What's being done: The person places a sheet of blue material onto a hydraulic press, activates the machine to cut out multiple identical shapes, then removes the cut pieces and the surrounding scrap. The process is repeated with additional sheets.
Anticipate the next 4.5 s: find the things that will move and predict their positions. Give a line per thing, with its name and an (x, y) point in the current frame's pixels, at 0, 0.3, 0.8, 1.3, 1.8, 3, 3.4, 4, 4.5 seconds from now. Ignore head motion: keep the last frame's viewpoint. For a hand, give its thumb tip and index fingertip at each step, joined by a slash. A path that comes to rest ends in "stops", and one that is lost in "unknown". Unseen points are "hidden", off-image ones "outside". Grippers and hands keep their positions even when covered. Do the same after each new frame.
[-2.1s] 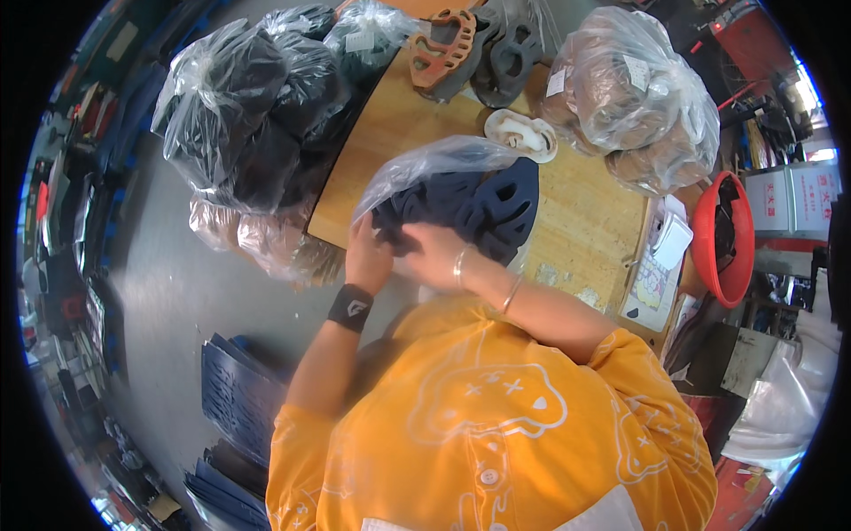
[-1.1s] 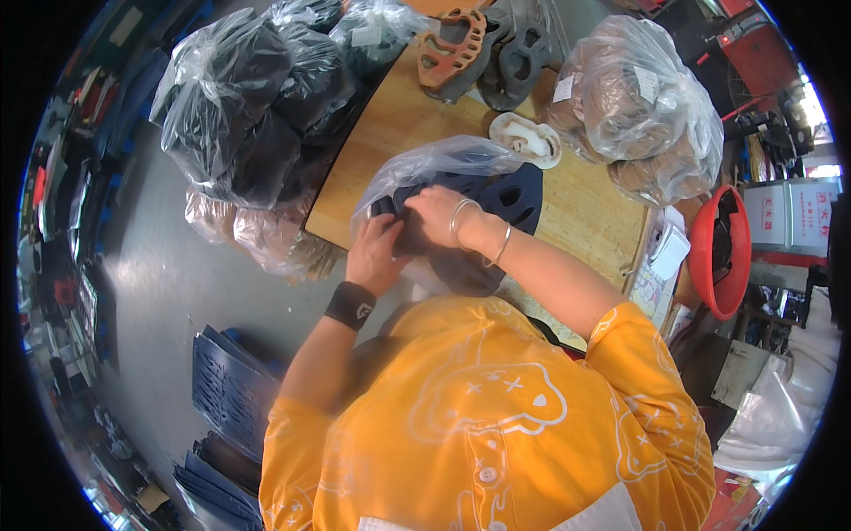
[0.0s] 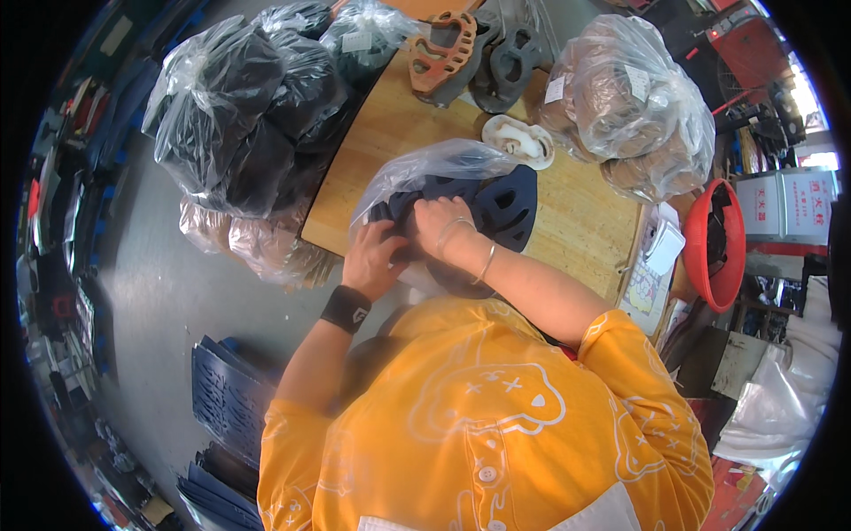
bundle of navy cut shoe pieces: (408, 212) (405, 212) (403, 213) (457, 195) (450, 194) hidden hidden hidden hidden
left hand: (401, 265)/(404, 242) (404, 267)/(404, 242) (406, 265)/(405, 243) (435, 192)/(427, 154) (438, 179)/(447, 158) (612, 519)/(623, 511) (634, 498)/(638, 493) (624, 513)/(632, 504) (626, 504)/(638, 496)
right hand: (422, 230)/(427, 218) (423, 237)/(418, 217) (421, 239)/(416, 215) (489, 185)/(485, 155) (559, 253)/(562, 238) outside outside outside outside

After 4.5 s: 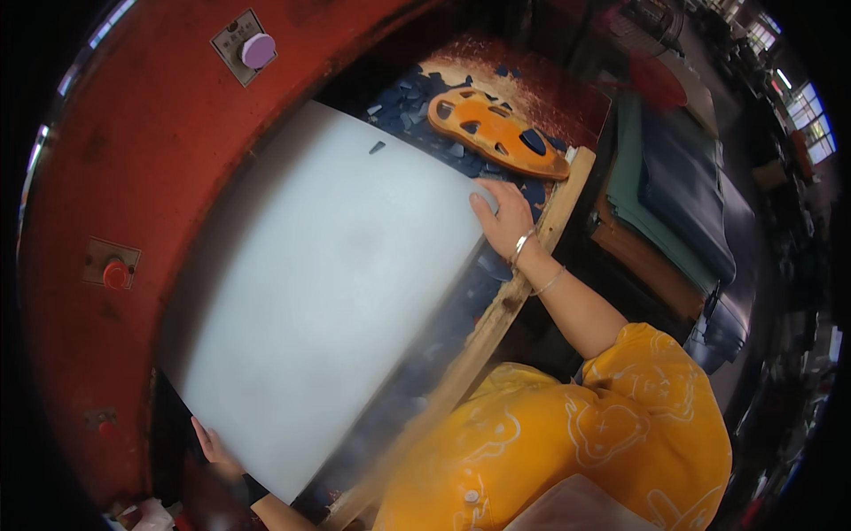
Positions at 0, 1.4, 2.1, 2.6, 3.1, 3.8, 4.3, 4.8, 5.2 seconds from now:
white cutting board: (319, 285) hidden hidden (291, 273) stops
navy blue material sheet: (742, 246) (742, 246) (755, 240) (771, 259) (801, 305) (788, 309) (774, 317) outside (368, 393)
left hand: (210, 430)/(195, 416) (595, 216)/(577, 208) (590, 239)/(571, 236) (704, 210)/(699, 179) (696, 311)/(709, 247) (673, 258)/(666, 233) (695, 347)/(687, 328) (450, 528)/(431, 508) outside/(309, 509)
right hand: (473, 198)/(477, 182) (699, 316)/(697, 313) (755, 276)/(754, 281) unknown

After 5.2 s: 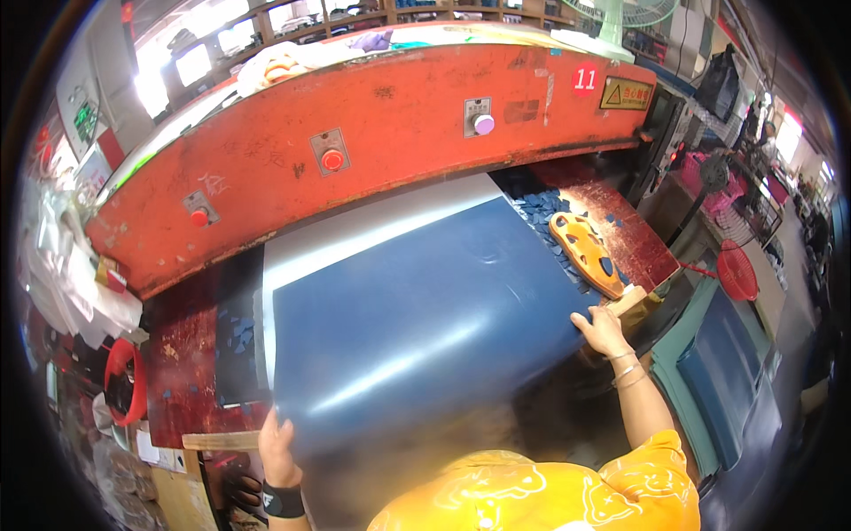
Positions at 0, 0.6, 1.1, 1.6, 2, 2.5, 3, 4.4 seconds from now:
navy blue material sheet: (425, 332) (426, 311) (459, 283) (557, 269) hidden hidden hidden hidden
teal-blue material sheets: (722, 372) (722, 372) (722, 372) (722, 372) (752, 367) (736, 361) (750, 339) (783, 321)
left hand: (291, 425)/(287, 397) (259, 380)/(244, 363) (246, 319)/(228, 293) (577, 369)/(586, 350) (654, 343)/(649, 334) (666, 339)/(652, 335) (687, 304)/(679, 305) (747, 243)/(737, 245)
right hand: (574, 316)/(585, 312) (571, 274)/(582, 271) (500, 238)/(507, 215) (704, 417)/(706, 418) (726, 453)/(725, 463) (728, 441)/(727, 441) (747, 403)/(743, 410) (792, 358)/(785, 374)

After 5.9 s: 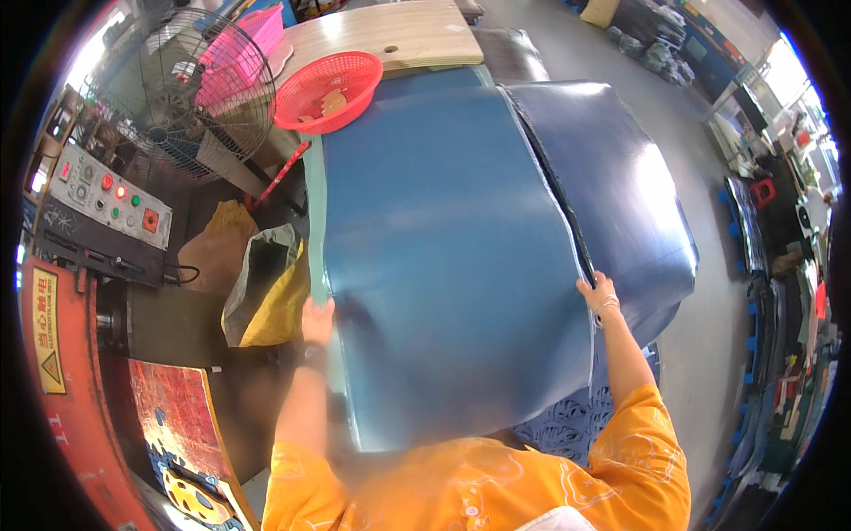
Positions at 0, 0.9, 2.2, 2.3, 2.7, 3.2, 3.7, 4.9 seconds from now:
teal-blue material sheets: (445, 272) (438, 227) (419, 214) (419, 214) (446, 249) (448, 272) (447, 271) (374, 280)
round red plastic basket: (327, 93) (327, 93) (353, 105) (363, 110) (394, 130) stops
left hand: (329, 302)/(310, 298) (332, 244)/(318, 253) (394, 255)/(369, 236) (393, 254)/(369, 237) (356, 299)/(335, 288) (341, 330)/(333, 334) (341, 349)/(325, 347) outside
right hand: (578, 284)/(597, 271) (545, 198)/(559, 197) (381, 112)/(384, 114) (399, 123)/(401, 126) (589, 292)/(601, 289) (585, 313)/(593, 303) (567, 327)/(587, 312) (234, 412)/(229, 409)

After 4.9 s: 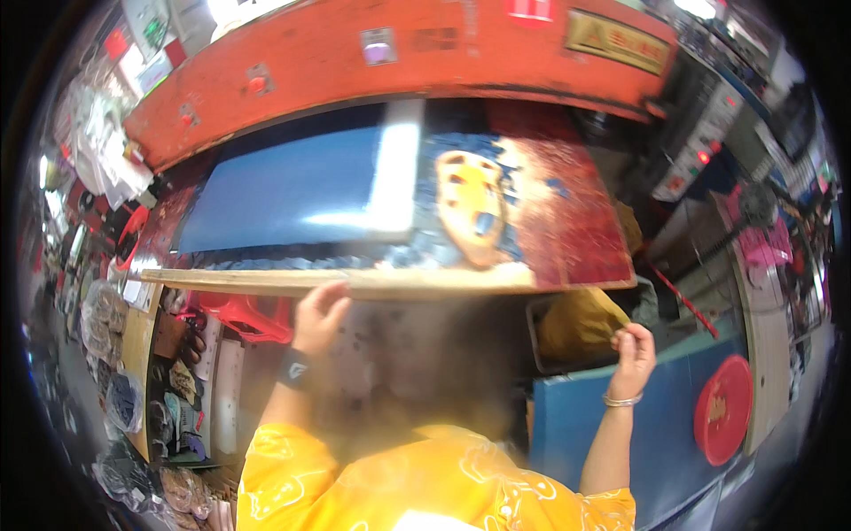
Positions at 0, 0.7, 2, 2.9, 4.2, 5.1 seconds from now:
navy blue material sheet: (286, 192) (280, 198) (329, 217) (274, 186) stops
orange cutting die: (471, 206) (471, 206) (463, 201) (301, 170) (244, 182) (261, 176)
left hand: (344, 303)/(341, 284) (193, 215)/(185, 216) (203, 210)/(199, 205) (241, 267)/(251, 233) (210, 239)/(212, 227) (215, 232)/(218, 224)
right hand: (622, 337)/(622, 329) (384, 174)/(407, 175) (474, 179)/(455, 174) (263, 187)/(301, 148) (225, 202)/(236, 171) (235, 192)/(257, 163)

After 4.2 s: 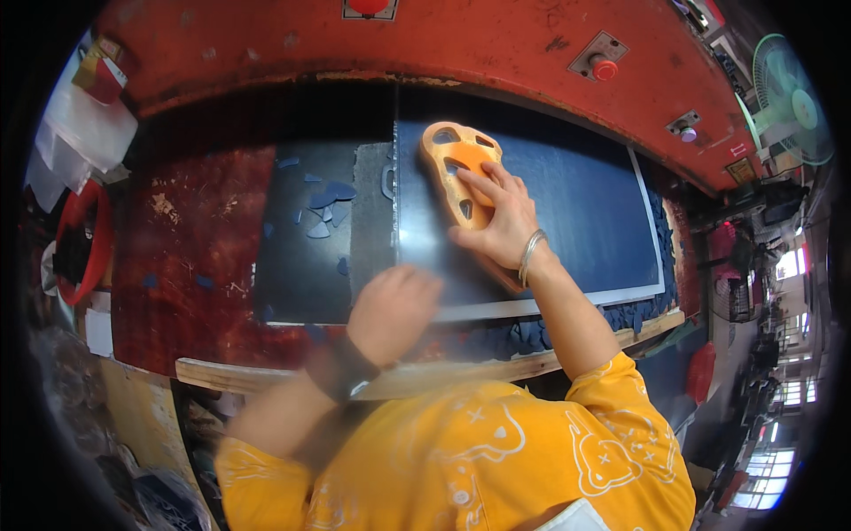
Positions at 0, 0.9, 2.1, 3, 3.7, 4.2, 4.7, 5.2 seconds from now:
orange cutting die: (472, 196) (538, 208) (462, 201) (462, 201) (462, 201) (466, 257) (560, 261) (539, 254)
left hand: (429, 311)/(434, 289) (467, 305)/(475, 289) (492, 358)/(494, 349) (478, 250)/(473, 253) (493, 306)/(478, 313) (505, 314)/(438, 263) (503, 362)/(463, 295) (495, 348)/(468, 283)
right hand: (457, 237)/(464, 174) (518, 234)/(529, 181) (619, 179)/(639, 163) (588, 252)/(585, 234) (571, 297)/(564, 277) (460, 330)/(473, 247) (571, 306)/(564, 240) (540, 303)/(544, 247)

